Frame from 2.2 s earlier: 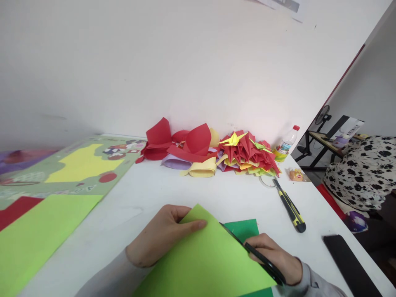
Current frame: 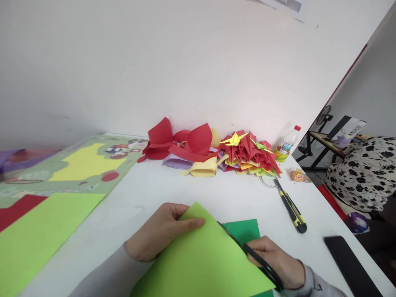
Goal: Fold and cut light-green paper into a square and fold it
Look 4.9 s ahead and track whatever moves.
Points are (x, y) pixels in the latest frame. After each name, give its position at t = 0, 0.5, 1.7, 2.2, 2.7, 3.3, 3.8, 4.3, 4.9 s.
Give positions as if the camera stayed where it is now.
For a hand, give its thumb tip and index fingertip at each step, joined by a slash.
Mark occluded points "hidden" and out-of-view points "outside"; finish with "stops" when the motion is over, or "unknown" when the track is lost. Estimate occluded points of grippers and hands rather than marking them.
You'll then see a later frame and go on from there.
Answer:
left hand: (211, 223)/(206, 226) (210, 223)/(206, 226) (213, 229)/(208, 231) (212, 226)/(207, 230) (210, 226)/(211, 229) (210, 225)/(209, 227) (210, 226)/(208, 228) (211, 229)/(209, 228) (211, 234)/(209, 233)
right hand: (243, 253)/(254, 268) (242, 254)/(254, 268) (249, 255)/(236, 265) unknown

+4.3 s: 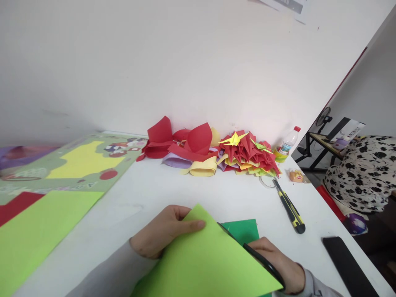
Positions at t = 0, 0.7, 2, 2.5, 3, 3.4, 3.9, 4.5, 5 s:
left hand: (210, 228)/(208, 227) (210, 233)/(209, 232) (211, 230)/(209, 231) (210, 230)/(208, 231) (210, 232)/(207, 231) (210, 232)/(207, 231) (209, 232)/(207, 231) (211, 238)/(211, 235) (210, 238)/(210, 235)
right hand: (248, 258)/(241, 273) (249, 272)/(234, 264) unknown

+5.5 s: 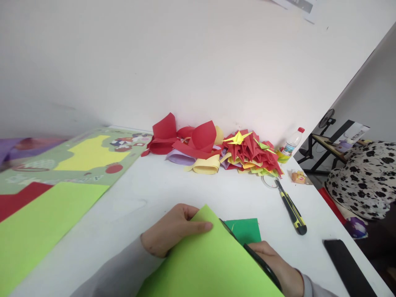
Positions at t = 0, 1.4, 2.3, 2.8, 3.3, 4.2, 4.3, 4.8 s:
left hand: (213, 235)/(214, 231) (214, 232)/(214, 228) (214, 232)/(213, 230) (213, 232)/(212, 231) (216, 231)/(213, 234) (226, 240)/(221, 242) stops
right hand: (244, 252)/(238, 269) (242, 253)/(247, 272) (240, 255)/(251, 273) (240, 253)/(252, 273) (248, 273)/(233, 268) (245, 249)/(235, 268) unknown

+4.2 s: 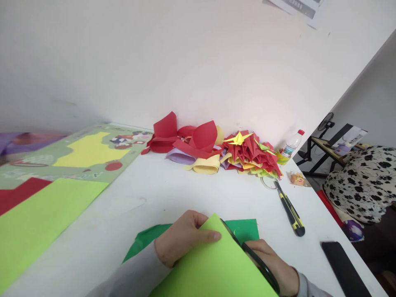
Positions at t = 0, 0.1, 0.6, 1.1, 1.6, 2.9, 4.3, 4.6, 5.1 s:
left hand: (226, 240)/(221, 242) (226, 239)/(221, 241) (223, 241)/(221, 240) (223, 239)/(221, 239) (224, 226)/(212, 240) (225, 226)/(212, 240) (223, 227)/(215, 238) stops

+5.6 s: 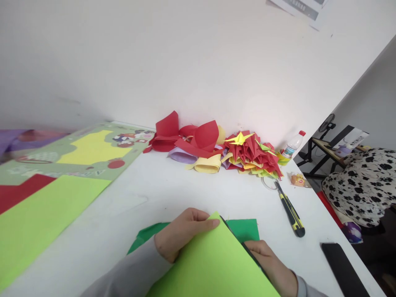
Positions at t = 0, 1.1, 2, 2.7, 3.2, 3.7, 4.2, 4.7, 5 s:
folded light-green paper triangle: (215, 266) (220, 268) (219, 268) (219, 268) (215, 262) (209, 250) (227, 259) stops
black scissors: (245, 246) (245, 246) (245, 247) (245, 247) (257, 225) (265, 210) (268, 219) (290, 192) (301, 191)
left hand: (224, 224)/(216, 237) (231, 226)/(220, 247) (231, 227)/(220, 246) (231, 227)/(220, 246) (225, 218)/(213, 235) (217, 213)/(211, 205) (240, 220)/(232, 203) (246, 207)/(237, 197) (213, 247)/(204, 223)
right hand: (239, 247)/(242, 267) (238, 249)/(239, 268) (239, 249)/(242, 270) (239, 251)/(245, 271) (252, 221)/(249, 233) (263, 213)/(270, 224) (269, 217)/(258, 231) (287, 195)/(286, 198) (296, 193)/(297, 197)

